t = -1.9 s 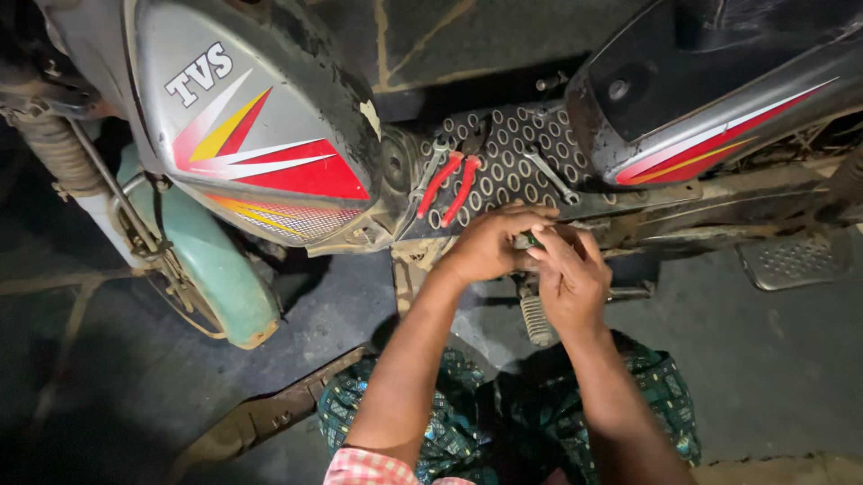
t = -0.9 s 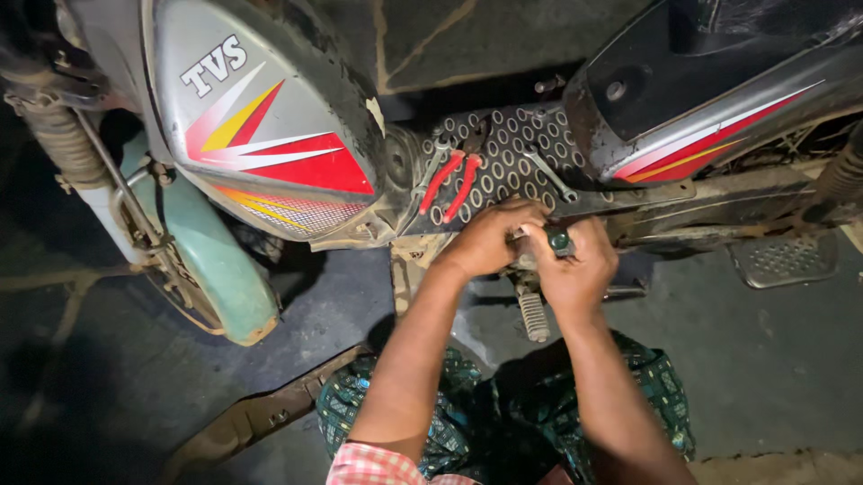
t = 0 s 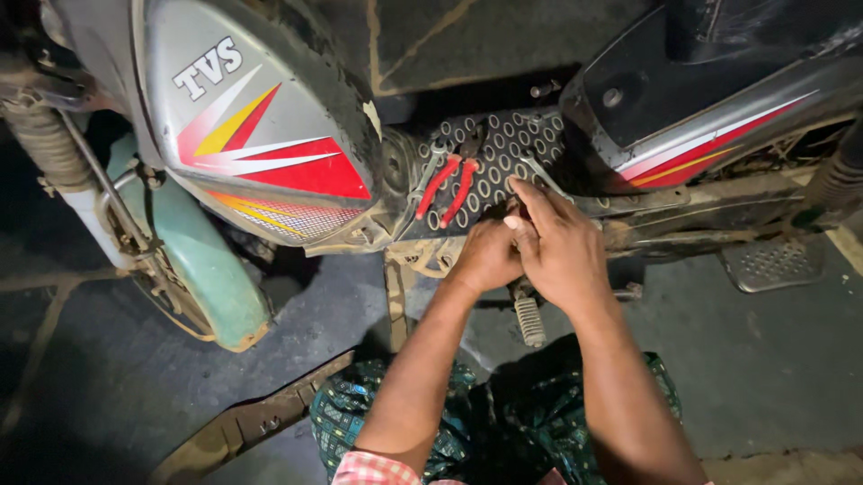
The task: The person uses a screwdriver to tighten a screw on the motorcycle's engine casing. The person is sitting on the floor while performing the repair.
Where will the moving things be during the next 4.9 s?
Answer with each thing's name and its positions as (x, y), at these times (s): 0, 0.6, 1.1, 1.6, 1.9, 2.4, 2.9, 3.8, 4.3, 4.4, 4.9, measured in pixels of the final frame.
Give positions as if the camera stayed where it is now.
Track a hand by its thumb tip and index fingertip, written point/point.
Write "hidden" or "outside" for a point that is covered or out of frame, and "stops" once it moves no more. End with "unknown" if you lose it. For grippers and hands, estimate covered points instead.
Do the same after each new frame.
green-handled screwdriver: hidden hidden (540, 234) (533, 237) (529, 239) (522, 241) (537, 234) (540, 234) (540, 235) (542, 237) (543, 243)
left hand: (533, 245)/(533, 217) (525, 253)/(524, 239) (530, 249)/(540, 214) (536, 248)/(536, 218) (529, 256)/(526, 243) (533, 252)/(541, 225) (539, 252)/(543, 212) (533, 243)/(546, 222) (526, 246)/(537, 227) stops
right hand: (510, 218)/(514, 177) (502, 222)/(502, 192) (554, 241)/(541, 215) (522, 235)/(519, 227) (529, 246)/(517, 227) (525, 241)/(525, 221) (514, 235)/(556, 232) (554, 245)/(550, 217) (527, 240)/(559, 231) (532, 244)/(558, 226) (531, 245)/(564, 236)

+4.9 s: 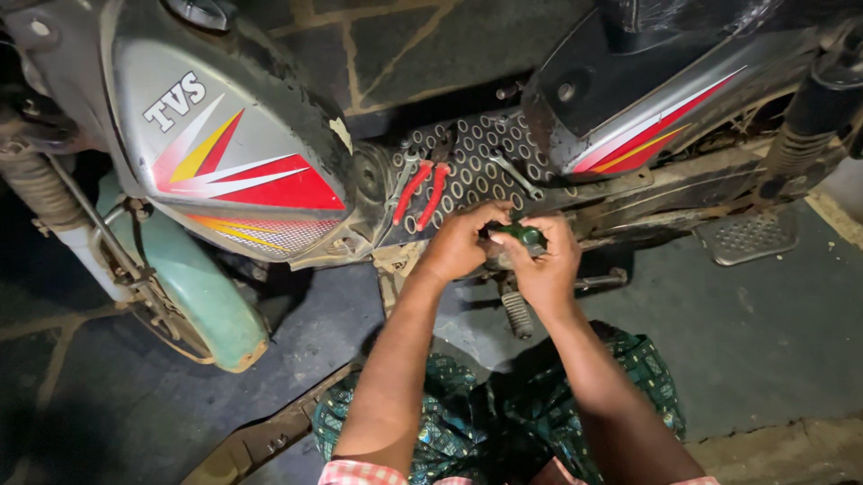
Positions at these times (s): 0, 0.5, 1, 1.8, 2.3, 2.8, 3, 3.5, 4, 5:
green-handled screwdriver: (510, 232) (504, 232) (504, 229) (505, 227) (504, 231) (498, 239) (495, 243) (495, 243) (482, 251) (494, 245)
left hand: (497, 243)/(506, 220) (503, 243)/(507, 219) (501, 242)/(508, 217) (506, 247)/(511, 211) (501, 245)/(503, 216) (492, 254)/(498, 223) stops
right hand: (497, 234)/(526, 222) (507, 239)/(525, 223) (506, 239)/(523, 222) (520, 238)/(521, 219) (510, 236)/(529, 222) (502, 248)/(505, 221) (498, 247)/(500, 234) (495, 256)/(500, 229) (488, 263)/(488, 243) (499, 253)/(510, 241)

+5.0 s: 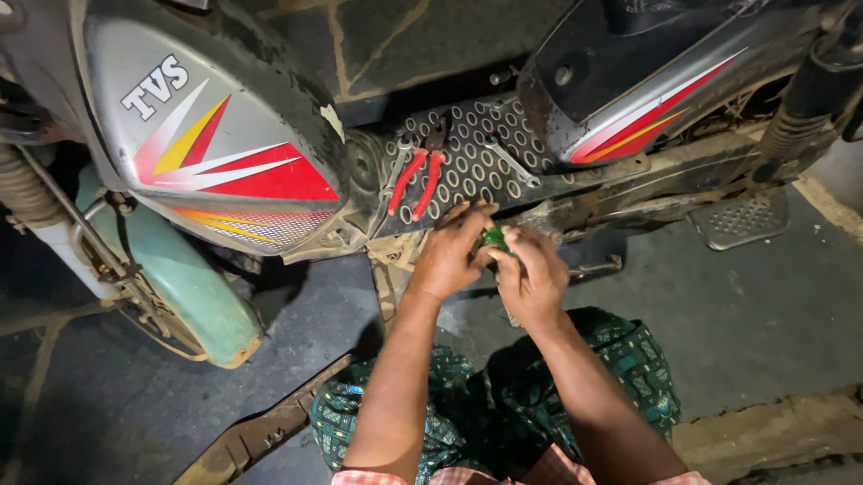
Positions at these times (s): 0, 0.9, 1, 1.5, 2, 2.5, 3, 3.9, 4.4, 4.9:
left hand: (488, 249)/(495, 208) (489, 251)/(500, 220) (494, 253)/(498, 222) (491, 254)/(498, 222) (493, 253)/(511, 212) (493, 246)/(495, 225) (493, 244)/(507, 212) (495, 248)/(502, 205) (486, 244)/(512, 205) (503, 253)/(494, 212)
right hand: (499, 246)/(512, 234) (497, 252)/(502, 243) (498, 260)/(506, 244) (487, 249)/(518, 238) (504, 251)/(499, 230) (487, 252)/(522, 244) (515, 254)/(514, 220) (495, 249)/(525, 238) (530, 251)/(514, 220) (504, 246)/(524, 228)

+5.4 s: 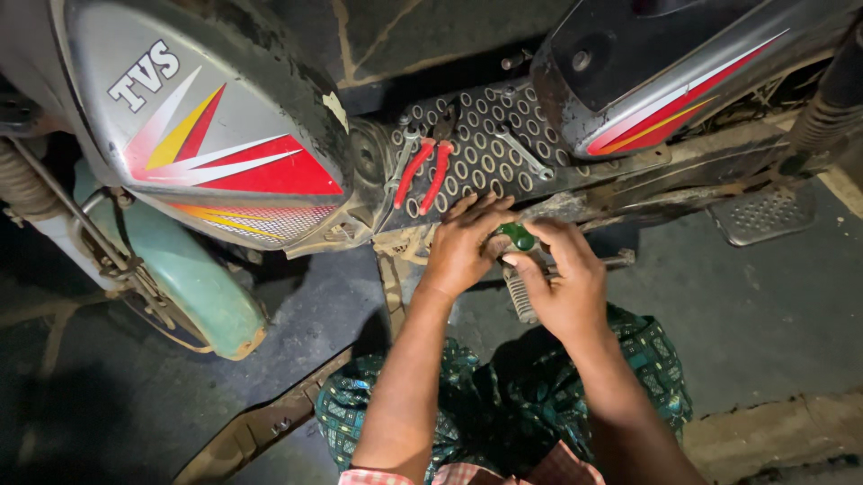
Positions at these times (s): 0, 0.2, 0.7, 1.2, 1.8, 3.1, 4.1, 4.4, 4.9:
right hand: (512, 254)/(531, 224) (528, 251)/(513, 222) (505, 255)/(532, 235) (533, 249)/(535, 223) (509, 254)/(538, 240) (537, 248)/(534, 225) (517, 254)/(544, 241) (511, 262)/(540, 231) (513, 255)/(535, 237)

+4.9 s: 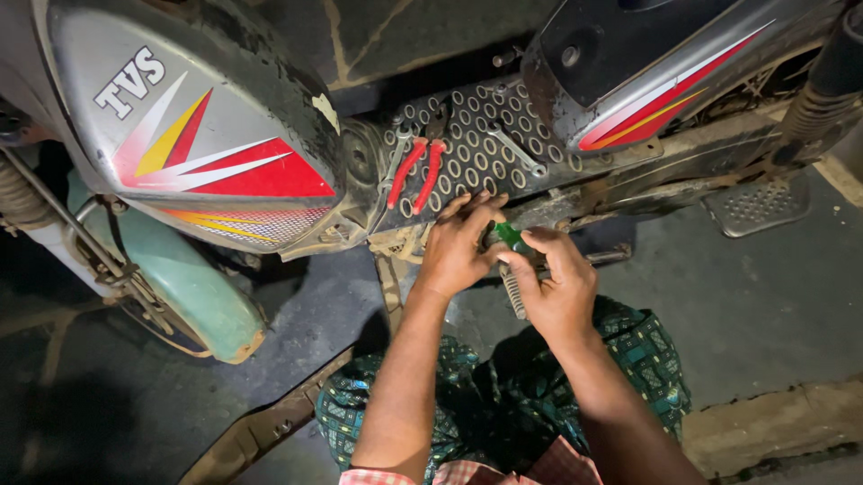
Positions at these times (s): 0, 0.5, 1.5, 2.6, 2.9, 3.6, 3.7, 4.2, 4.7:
green-handled screwdriver: (506, 233) (505, 233) (477, 239) (550, 218) (533, 221) (532, 221) (532, 219) (541, 232) (546, 232)
left hand: (503, 245)/(499, 215) (505, 243)/(510, 216) (481, 250)/(482, 209) (522, 239)/(528, 186) (528, 236)/(552, 192) (529, 236)/(539, 195) (528, 237)/(540, 198) (527, 240)/(538, 220) (533, 237)/(542, 218)
right hand: (506, 253)/(528, 235) (517, 252)/(516, 225) (489, 251)/(489, 230) (564, 227)/(560, 211) (545, 225)/(544, 212) (547, 238)/(542, 207) (548, 229)/(548, 209) (536, 260)/(539, 246) (535, 265)/(556, 253)

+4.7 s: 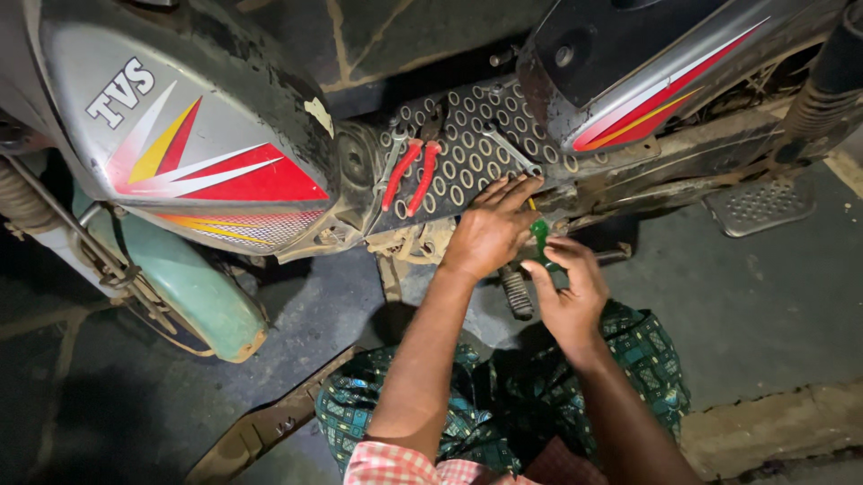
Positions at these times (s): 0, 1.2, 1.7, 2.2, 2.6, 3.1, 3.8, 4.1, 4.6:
green-handled screwdriver: (539, 230) (540, 229) (542, 230) (537, 235) (532, 247) (533, 259) (549, 254) (536, 258) (535, 257)
left hand: (528, 235)/(537, 216) (530, 233)/(541, 207) (530, 234)/(541, 217) (526, 238)/(534, 221) (521, 240)/(533, 220) (517, 247)/(535, 225) (517, 253)/(531, 247) (531, 250)/(535, 241) (530, 250)/(532, 237)
right hand: (529, 263)/(550, 251) (534, 252)/(552, 237) (526, 262)/(546, 239) (522, 261)/(550, 252) (523, 274)/(548, 279) (539, 284)/(558, 282) (564, 284)/(574, 270) (557, 288)/(557, 265) (551, 283)/(553, 263)

